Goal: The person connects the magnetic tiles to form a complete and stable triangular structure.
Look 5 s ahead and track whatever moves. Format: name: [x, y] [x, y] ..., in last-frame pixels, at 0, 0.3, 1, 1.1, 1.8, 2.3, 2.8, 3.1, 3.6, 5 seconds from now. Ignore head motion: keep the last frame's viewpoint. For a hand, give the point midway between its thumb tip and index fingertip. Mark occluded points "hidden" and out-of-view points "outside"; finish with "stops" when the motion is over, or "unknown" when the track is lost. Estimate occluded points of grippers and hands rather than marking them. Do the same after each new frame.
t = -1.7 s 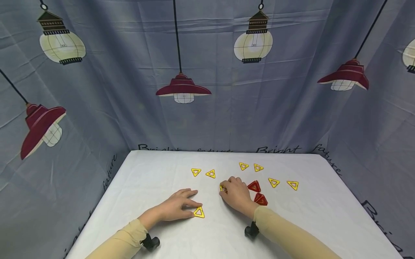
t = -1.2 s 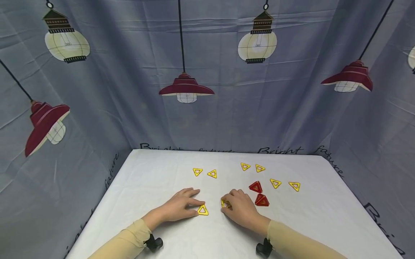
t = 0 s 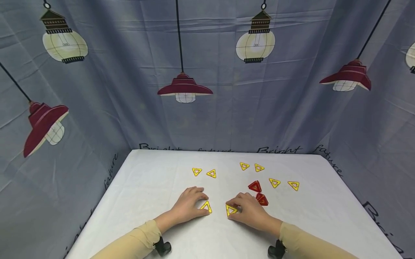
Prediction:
yellow and red triangular magnetic tile: [206, 207] [207, 207] [207, 207] [207, 207] [208, 207] [211, 207] [220, 207] stops
left hand: [212, 207] [213, 207] [214, 207] [214, 207] [214, 207] [217, 207] [226, 206] stops

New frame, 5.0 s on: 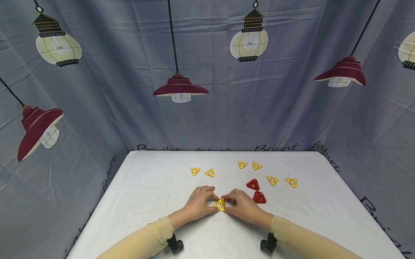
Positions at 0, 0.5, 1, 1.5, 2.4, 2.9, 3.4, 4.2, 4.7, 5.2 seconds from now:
yellow and red triangular magnetic tile: [195, 171] [195, 171] [195, 171] [195, 171] [195, 171] [195, 173] [197, 186] [204, 197] stops
left hand: [222, 206] [221, 202] [204, 178] [198, 172] [196, 172] [197, 175] [199, 186] [206, 197] stops

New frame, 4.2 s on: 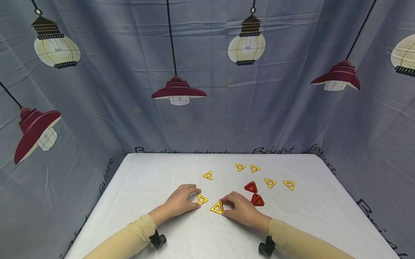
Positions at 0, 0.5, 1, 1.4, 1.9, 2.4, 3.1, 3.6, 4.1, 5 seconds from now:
yellow and red triangular magnetic tile: [202, 199] [202, 200] [201, 200] [201, 200] [203, 199] [205, 199] [212, 201] stops
left hand: [204, 200] [205, 201] [205, 202] [206, 203] [209, 202] [211, 202] [217, 203] stops

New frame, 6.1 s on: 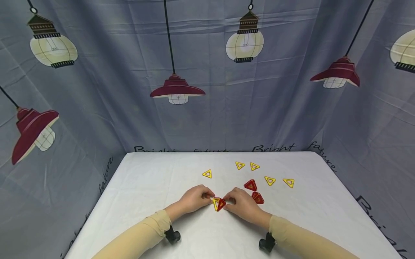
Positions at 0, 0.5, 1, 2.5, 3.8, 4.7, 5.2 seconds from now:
yellow and red triangular magnetic tile: [207, 173] [207, 173] [207, 174] [200, 182] [196, 201] stops
left hand: [216, 200] [210, 180] [212, 174] [207, 193] [202, 201] stops

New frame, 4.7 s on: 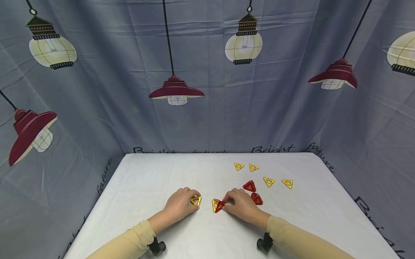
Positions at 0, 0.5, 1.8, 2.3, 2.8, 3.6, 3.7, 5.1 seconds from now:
yellow and red triangular magnetic tile: [215, 205] [215, 205] [216, 205] [215, 205] [216, 205] [217, 202] [217, 200] [219, 185]
yellow and red triangular magnetic tile: [196, 201] [198, 201] [212, 204] [213, 204] [213, 204] [214, 200] [214, 198] hidden
left hand: [203, 203] [204, 204] [217, 206] [218, 206] [219, 206] [218, 201] [218, 199] [219, 189]
right hand: [227, 208] [227, 208] [225, 208] [224, 208] [224, 208] [225, 205] [226, 203] [229, 189]

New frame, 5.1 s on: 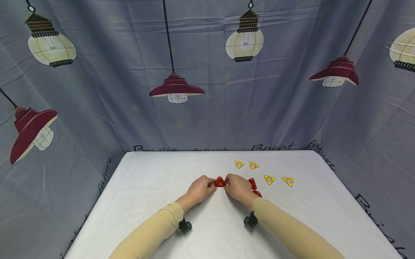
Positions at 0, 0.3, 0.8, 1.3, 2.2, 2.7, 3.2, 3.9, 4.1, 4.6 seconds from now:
yellow and red triangular magnetic tile: [269, 180] [269, 180] [269, 180] [269, 180] [269, 180] [269, 180] [270, 180] [270, 179] [275, 186] hidden
left hand: [220, 187] [218, 186] [215, 190] [215, 194] [242, 229] [277, 223] [289, 199] [284, 195] [287, 202] unknown
right hand: [229, 187] [231, 185] [235, 178] [264, 170] [295, 185] [295, 189] [298, 188] stops

